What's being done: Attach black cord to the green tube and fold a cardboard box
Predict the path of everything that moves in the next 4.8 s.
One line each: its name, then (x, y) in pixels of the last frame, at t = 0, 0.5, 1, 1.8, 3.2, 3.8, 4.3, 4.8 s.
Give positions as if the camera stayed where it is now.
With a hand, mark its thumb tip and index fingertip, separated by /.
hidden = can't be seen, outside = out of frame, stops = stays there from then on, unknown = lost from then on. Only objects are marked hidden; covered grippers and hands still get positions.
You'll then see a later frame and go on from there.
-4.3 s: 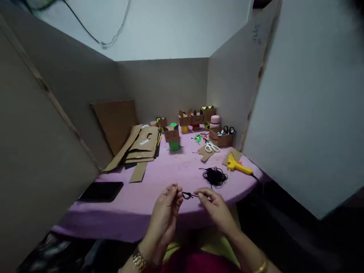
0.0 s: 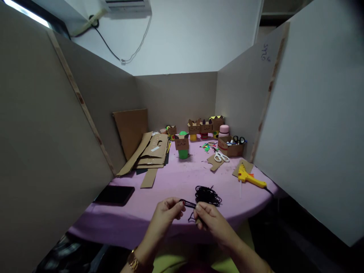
looped black cord piece: (189, 204) (188, 205) (192, 201) (195, 198) (192, 200) (194, 199) (190, 198) (178, 183)
left hand: (186, 202)/(184, 207) (180, 196)/(182, 205) (190, 193)/(185, 200) (196, 191)/(193, 200) (195, 198)/(191, 207) (189, 194)/(191, 192) (191, 196)/(191, 203) (176, 174)/(177, 176)
right hand: (195, 205)/(194, 219) (195, 207)/(195, 222) (198, 203)/(191, 213) (194, 202)/(191, 211) (194, 203)/(192, 213) (196, 200)/(196, 207) (195, 200)/(192, 209) (201, 199)/(201, 208)

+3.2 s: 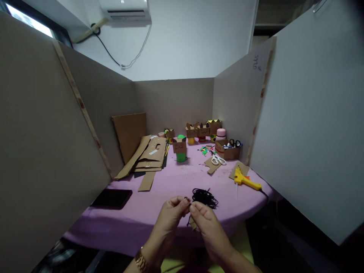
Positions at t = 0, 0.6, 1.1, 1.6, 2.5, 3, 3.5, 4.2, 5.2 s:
looped black cord piece: (188, 201) (190, 201) (186, 200) (175, 185) hidden hidden hidden (171, 200) (173, 218)
black-handled scissors: (234, 144) (234, 144) (234, 144) (234, 144) (230, 132) (228, 132) (214, 153) (205, 204) (199, 233)
left hand: (191, 199)/(187, 208) (185, 196)/(187, 194) (187, 197)/(187, 204) (173, 176)/(174, 178) unknown
right hand: (190, 204)/(188, 214) (192, 201)/(192, 209) (191, 201)/(188, 210) (197, 201)/(197, 209) (226, 136)/(227, 135) (229, 132)/(230, 131) (223, 158)/(221, 159) (214, 222)/(211, 215) (204, 245)/(193, 239)

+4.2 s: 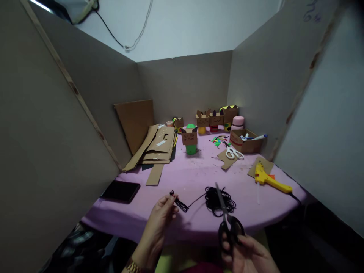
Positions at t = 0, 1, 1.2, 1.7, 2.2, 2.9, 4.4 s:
looped black cord piece: (180, 203) (183, 224) (184, 226) (186, 229) (193, 235) (201, 232) (208, 241)
black-handled scissors: (227, 221) (220, 265) (214, 270) (212, 271) (213, 272) (220, 261) (231, 248)
left hand: (177, 195)/(176, 198) (181, 218)/(180, 217) (179, 222)/(180, 220) (181, 223)/(182, 221) (191, 223)/(191, 227) (201, 230)/(199, 237) (197, 233)/(200, 236)
right hand: (235, 238)/(230, 226) (223, 268)/(208, 252) outside/(206, 265) outside/(207, 269) outside/(207, 271) (231, 272)/(212, 265) (243, 246)/(222, 251)

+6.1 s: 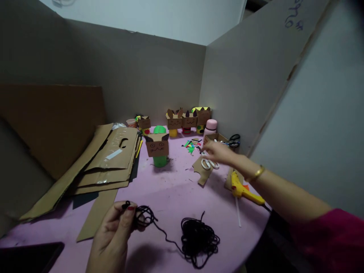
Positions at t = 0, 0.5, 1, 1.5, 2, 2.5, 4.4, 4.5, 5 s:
black cord bundle: (198, 239) (220, 132) (216, 138) stops
looped black cord piece: (140, 215) (147, 220) (152, 224) (178, 245) outside outside hidden (136, 252) outside
black-handled scissors: (231, 142) (231, 142) (231, 142) (231, 142) (231, 142) (231, 142) (231, 135) (233, 133) outside
right hand: (206, 165)/(204, 157) (220, 134)/(215, 128) (205, 150)/(201, 148) (188, 247)/(174, 243) outside outside (228, 136)/(229, 132) (232, 138)/(232, 135) unknown

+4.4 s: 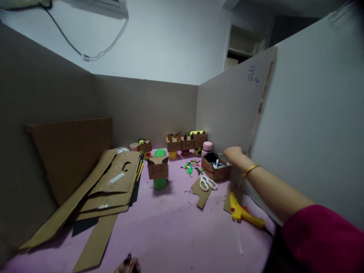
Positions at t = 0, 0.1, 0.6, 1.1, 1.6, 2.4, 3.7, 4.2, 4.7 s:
looped black cord piece: hidden (139, 271) outside outside outside outside hidden hidden outside
black-handled scissors: (226, 155) (227, 153) outside hidden hidden outside outside (230, 163) (222, 163)

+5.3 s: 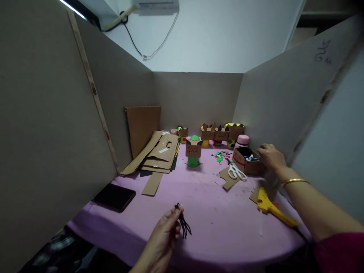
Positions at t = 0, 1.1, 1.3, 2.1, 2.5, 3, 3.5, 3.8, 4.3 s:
looped black cord piece: (183, 223) (200, 261) (202, 262) (202, 263) (202, 268) (201, 267) (202, 266) (201, 260) (206, 263)
black-handled scissors: (257, 157) (275, 169) stops
left hand: (182, 208)/(182, 210) (200, 245)/(196, 255) (199, 244)/(197, 262) (201, 249)/(199, 259) (204, 251)/(204, 262) (203, 253)/(200, 265) (203, 252)/(195, 261) (205, 257)/(198, 268) (209, 264)/outside
right hand: (260, 152)/(255, 155) outside (209, 270)/outside (213, 270)/outside outside/(207, 268) outside outside (220, 268)/outside (222, 252)/(224, 258)

